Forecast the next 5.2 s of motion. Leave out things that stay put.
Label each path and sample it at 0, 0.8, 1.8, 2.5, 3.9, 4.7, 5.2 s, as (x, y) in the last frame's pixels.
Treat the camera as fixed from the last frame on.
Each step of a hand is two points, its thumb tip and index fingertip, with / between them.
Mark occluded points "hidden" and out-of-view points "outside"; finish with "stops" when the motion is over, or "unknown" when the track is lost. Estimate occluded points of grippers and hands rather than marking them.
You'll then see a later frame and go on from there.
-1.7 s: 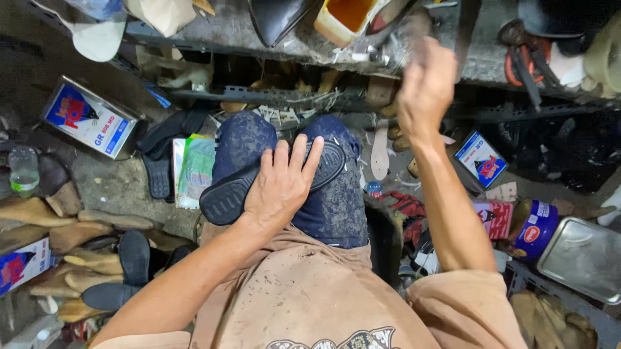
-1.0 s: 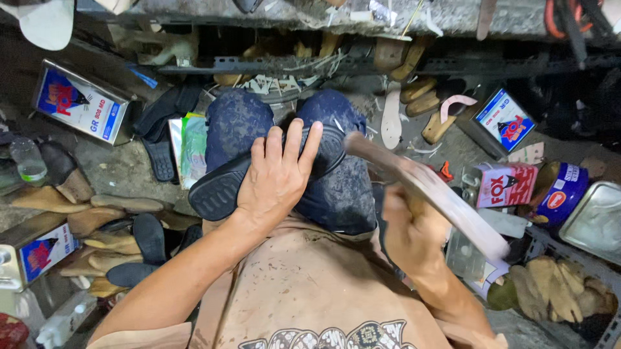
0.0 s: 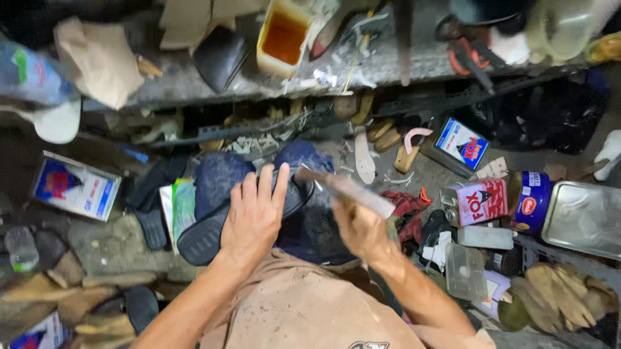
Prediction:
black shoe on a wooden last: (244, 218) (271, 210) (236, 196) (255, 248) (270, 267) (289, 259) (275, 266)
hammer with wooden handle: (349, 197) (380, 50) stops
thin wooden stick: hidden hidden hidden hidden (327, 83) (386, 316) (353, 320)
left hand: (274, 206)/(285, 170) (211, 187)/(241, 174) (235, 207)/(222, 180) (272, 293)/(226, 213) (297, 306)/(267, 243) (336, 290)/(303, 221) (315, 317)/(301, 230)
right hand: (330, 195)/(333, 175) (270, 267)/(293, 202) (260, 197)/(250, 171) (282, 276)/(295, 209) (339, 90)/(344, 97) (390, 344)/(377, 302) (346, 345)/(343, 308)

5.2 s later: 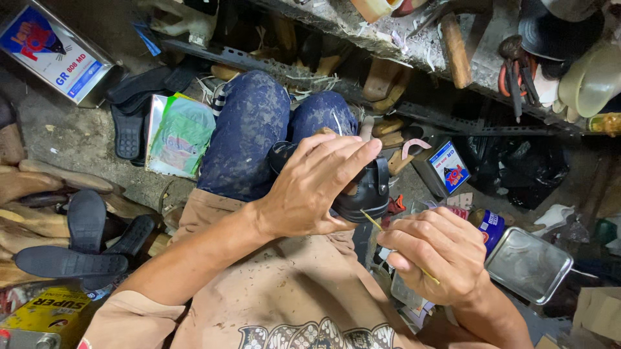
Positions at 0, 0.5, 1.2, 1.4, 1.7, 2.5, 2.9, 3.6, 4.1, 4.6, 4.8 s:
black shoe on a wooden last: (335, 179) (328, 182) (272, 185) (266, 185) (256, 187) (241, 187) (243, 182) (275, 164) (284, 162) stops
thin wooden stick: (400, 247) (403, 244) (326, 232) (316, 220) (307, 209) (322, 206) (291, 152) (324, 153) (304, 197) (350, 160) (337, 155)
left hand: (361, 237)/(375, 152) (348, 231)/(342, 155) (261, 226)/(241, 175) (242, 226)/(225, 182) (233, 235)/(210, 192) (204, 234)/(183, 192) (201, 226)/(188, 181) (257, 205)/(292, 188) (256, 202)/(293, 188) stops
right hand: (394, 264)/(385, 239) (407, 261)/(386, 240) (341, 238)/(313, 236) (326, 226)/(303, 228) (314, 214)/(294, 219) (317, 209)/(298, 202) (287, 191)/(285, 166) (311, 188)/(313, 155) (303, 204)/(294, 196) (338, 186)/(343, 158) (326, 175)/(331, 152)

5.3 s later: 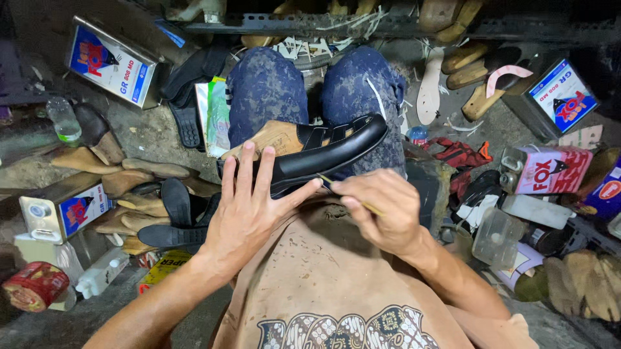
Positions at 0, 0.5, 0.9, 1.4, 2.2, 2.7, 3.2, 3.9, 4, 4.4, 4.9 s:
black shoe on a wooden last: (306, 155) (306, 152) (305, 153) (307, 153) (312, 152) (312, 150) (313, 152) (338, 172) (333, 176) (323, 181) (348, 178)
thin wooden stick: (351, 196) (381, 184) (384, 181) (392, 179) (427, 148) (362, 192) (413, 115) (392, 177) (384, 179) (363, 181) (434, 305)
left hand: (284, 199)/(320, 186) (285, 198)/(321, 186) (285, 199)/(320, 187) (284, 199)/(319, 186) (281, 196)/(319, 187) (292, 200)/(321, 185) (283, 196)/(319, 186) (347, 230)/(297, 159) (353, 237)/(292, 161) (345, 239)/(265, 167) (394, 231)/(356, 170)
right hand: (347, 204)/(338, 195) (371, 193)/(365, 185) (377, 191)/(367, 186) (390, 185)/(377, 182) (436, 149)/(413, 148) (362, 204)/(347, 198) (386, 162)/(393, 116) (373, 222)/(376, 185) (365, 222)/(370, 185) (358, 235)/(353, 194) (418, 345)/(407, 281)

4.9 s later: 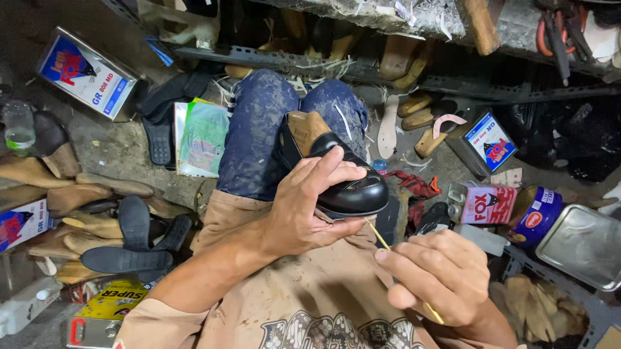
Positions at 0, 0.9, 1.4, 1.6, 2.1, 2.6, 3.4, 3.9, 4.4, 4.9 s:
black shoe on a wooden last: (330, 170) (323, 168) (306, 165) (298, 165) (286, 161) (264, 159) (250, 157) (252, 157) (259, 155) (251, 160)
thin wooden stick: (404, 269) (377, 258) (366, 251) (356, 245) (330, 242) (311, 182) (262, 152) (239, 219) (255, 214) (307, 151)
left hand: (367, 221)/(339, 158) (342, 221)/(300, 157) (306, 221)/(250, 161) (291, 225)/(228, 167) (265, 224)/(201, 168) (229, 211)/(210, 181) (190, 209)/(245, 197) (194, 215)/(214, 216) (193, 209)/(228, 205) (192, 211)/(240, 198)
right hand: (392, 301)/(380, 256) (375, 287)/(358, 251) (371, 275)/(344, 247) (364, 266)/(334, 243) (338, 258)/(308, 239) (282, 201)/(286, 155) (250, 193)/(243, 153) (224, 228)/(209, 222) (251, 222)/(237, 217) (290, 179)/(289, 150)

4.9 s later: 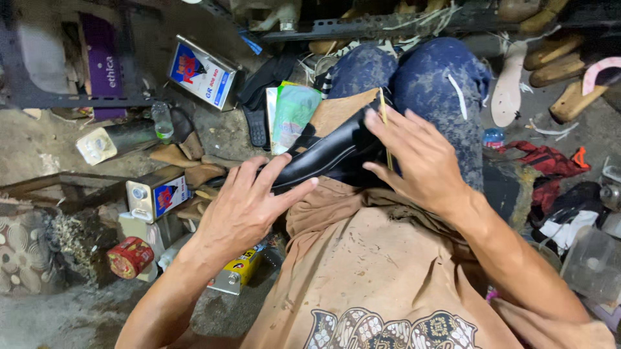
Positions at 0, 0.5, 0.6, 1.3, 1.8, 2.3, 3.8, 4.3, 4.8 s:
black shoe on a wooden last: (325, 145) (336, 140) (337, 138) (338, 138) (335, 140) (335, 140) (355, 189) (362, 193) (384, 126)
thin wooden stick: (386, 131) (378, 169) (368, 176) (393, 160) (421, 148) (432, 140) (430, 179) (432, 170) (504, 166)
left hand: (273, 196)/(315, 184) (276, 198)/(315, 184) (278, 198)/(315, 184) (273, 200)/(315, 184) (271, 199)/(314, 185) (267, 196)/(310, 188) (375, 249)/(331, 161) (380, 244)/(329, 156) (461, 153)/(451, 58)
right hand: (368, 163)/(365, 132) (380, 177)/(365, 161) (370, 183)/(355, 173) (388, 162)/(380, 159) (419, 150)/(408, 149) (436, 137)/(416, 140) (379, 229)/(407, 171) (410, 220)/(414, 166) (501, 173)/(483, 160)

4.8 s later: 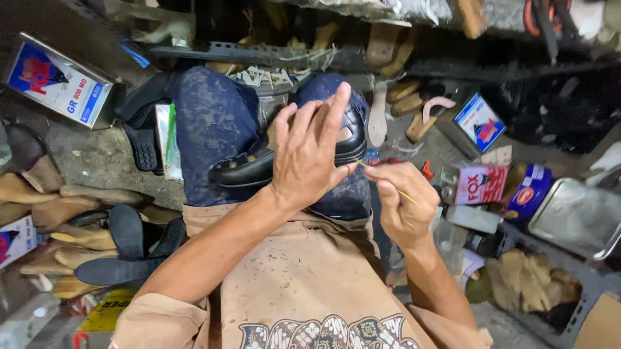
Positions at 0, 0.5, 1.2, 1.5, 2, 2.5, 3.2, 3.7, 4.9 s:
black shoe on a wooden last: (291, 150) (297, 142) (315, 154) (290, 169) (314, 158) (288, 154) (316, 160) (272, 208) (278, 156)
thin wooden stick: (386, 181) (379, 172) (537, 3) hidden hidden hidden hidden hidden hidden
dark metal pincers: (551, 21) (551, 21) (551, 21) (551, 21) outside outside (389, 200) (409, 225) outside
left hand: (354, 172)/(342, 95) (360, 157)/(340, 93) (335, 193)/(312, 106) (265, 208)/(247, 174) (311, 187)/(319, 135) (300, 170)/(285, 117) (315, 201)/(320, 136) (259, 220)/(270, 188) (288, 151)/(264, 129)
right hand: (385, 187)/(371, 177) (374, 174)/(363, 169) (527, 23)/(526, 6) outside (519, 31)/outside (576, 5)/outside (383, 216)/(360, 219) (414, 243)/(404, 231) (312, 212)/(326, 144)

